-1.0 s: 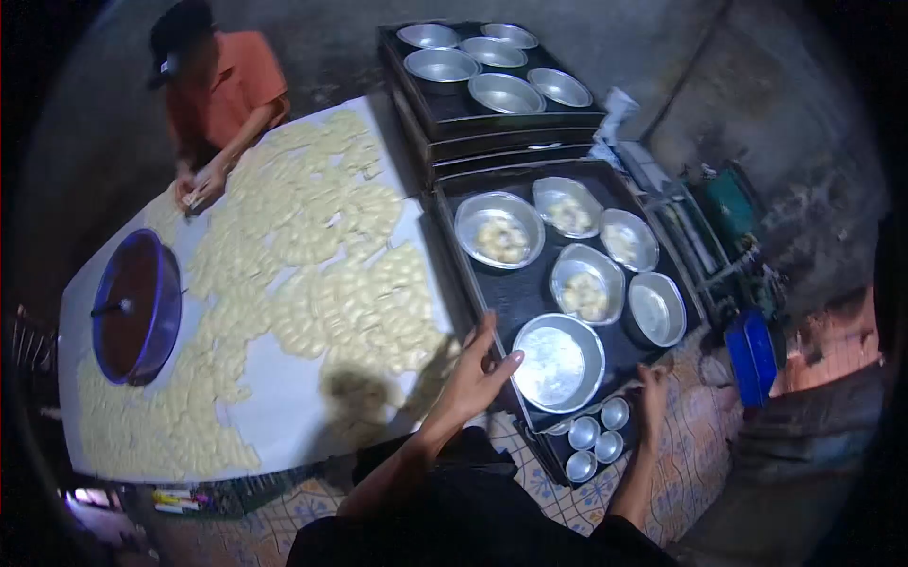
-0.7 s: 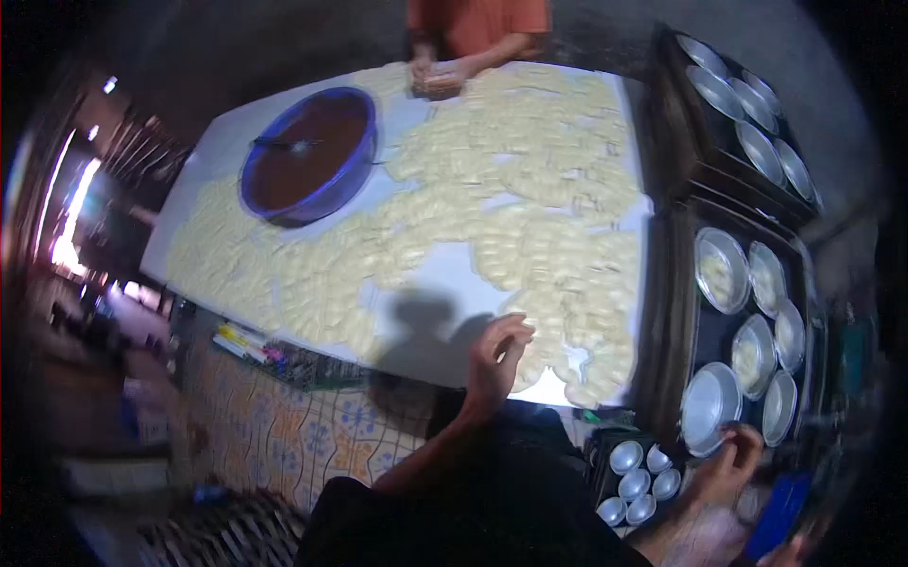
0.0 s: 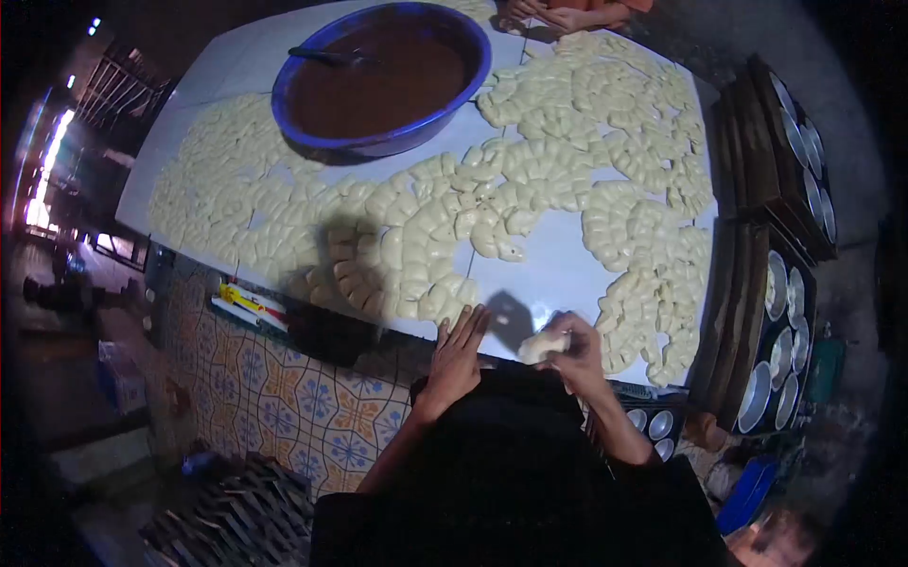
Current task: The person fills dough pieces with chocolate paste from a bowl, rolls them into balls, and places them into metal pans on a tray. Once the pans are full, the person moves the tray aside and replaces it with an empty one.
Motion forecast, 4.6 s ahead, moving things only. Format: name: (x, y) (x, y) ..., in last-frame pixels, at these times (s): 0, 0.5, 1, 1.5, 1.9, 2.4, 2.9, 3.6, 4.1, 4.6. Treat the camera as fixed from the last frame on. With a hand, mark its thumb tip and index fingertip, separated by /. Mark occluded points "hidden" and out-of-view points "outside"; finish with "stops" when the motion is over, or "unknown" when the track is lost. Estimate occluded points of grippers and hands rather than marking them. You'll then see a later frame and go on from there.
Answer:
pale dough piece: (542, 346) (552, 307) (477, 113) (496, 157) (528, 257) (550, 319) (535, 318) hidden hidden (536, 324)
pale dough piece: hidden hidden hidden hidden hidden hidden (456, 316) (593, 310) (571, 320) (416, 73)
left hand: (473, 351)/(481, 310) (560, 311)/(556, 296) (414, 84)/(471, 95) (432, 99)/(485, 129) (538, 272)/(531, 248) (560, 322)/(535, 277) (463, 325)/(461, 298) (575, 327)/(567, 291) (546, 307)/(555, 295) (426, 58)/(411, 86)
right hand: (541, 363)/(549, 338) (573, 300)/(565, 277) (582, 248)/(558, 188) (555, 208)/(536, 196) (552, 276)/(549, 254) (566, 317)/(568, 297) (540, 324)/(544, 284) (602, 330)/(604, 311) (571, 341)/(537, 298) (569, 257)/(560, 208)

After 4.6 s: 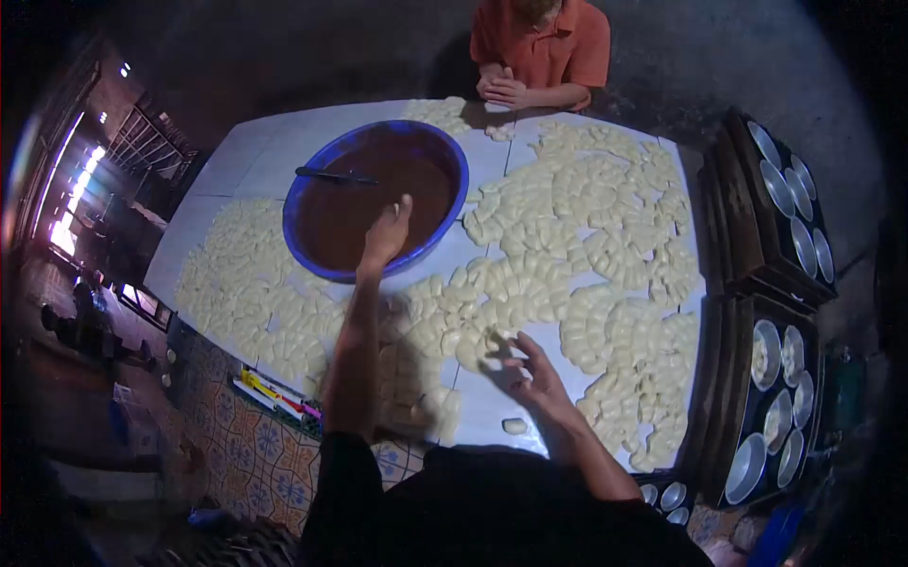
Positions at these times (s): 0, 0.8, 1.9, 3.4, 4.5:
pale dough piece: (399, 210) (500, 378) (512, 415) (515, 408) hidden
pale dough piece: hidden hidden (413, 428) (504, 312) (499, 382)
left hand: (404, 198)/(396, 219) (498, 394)/(492, 364) (413, 433)/(413, 426) (415, 307)/(489, 288) (497, 392)/(495, 372)
right hand: (520, 383)/(520, 335) (513, 401)/(507, 384) (521, 416)/(515, 400) (519, 373)/(505, 322) (512, 392)/(507, 380)

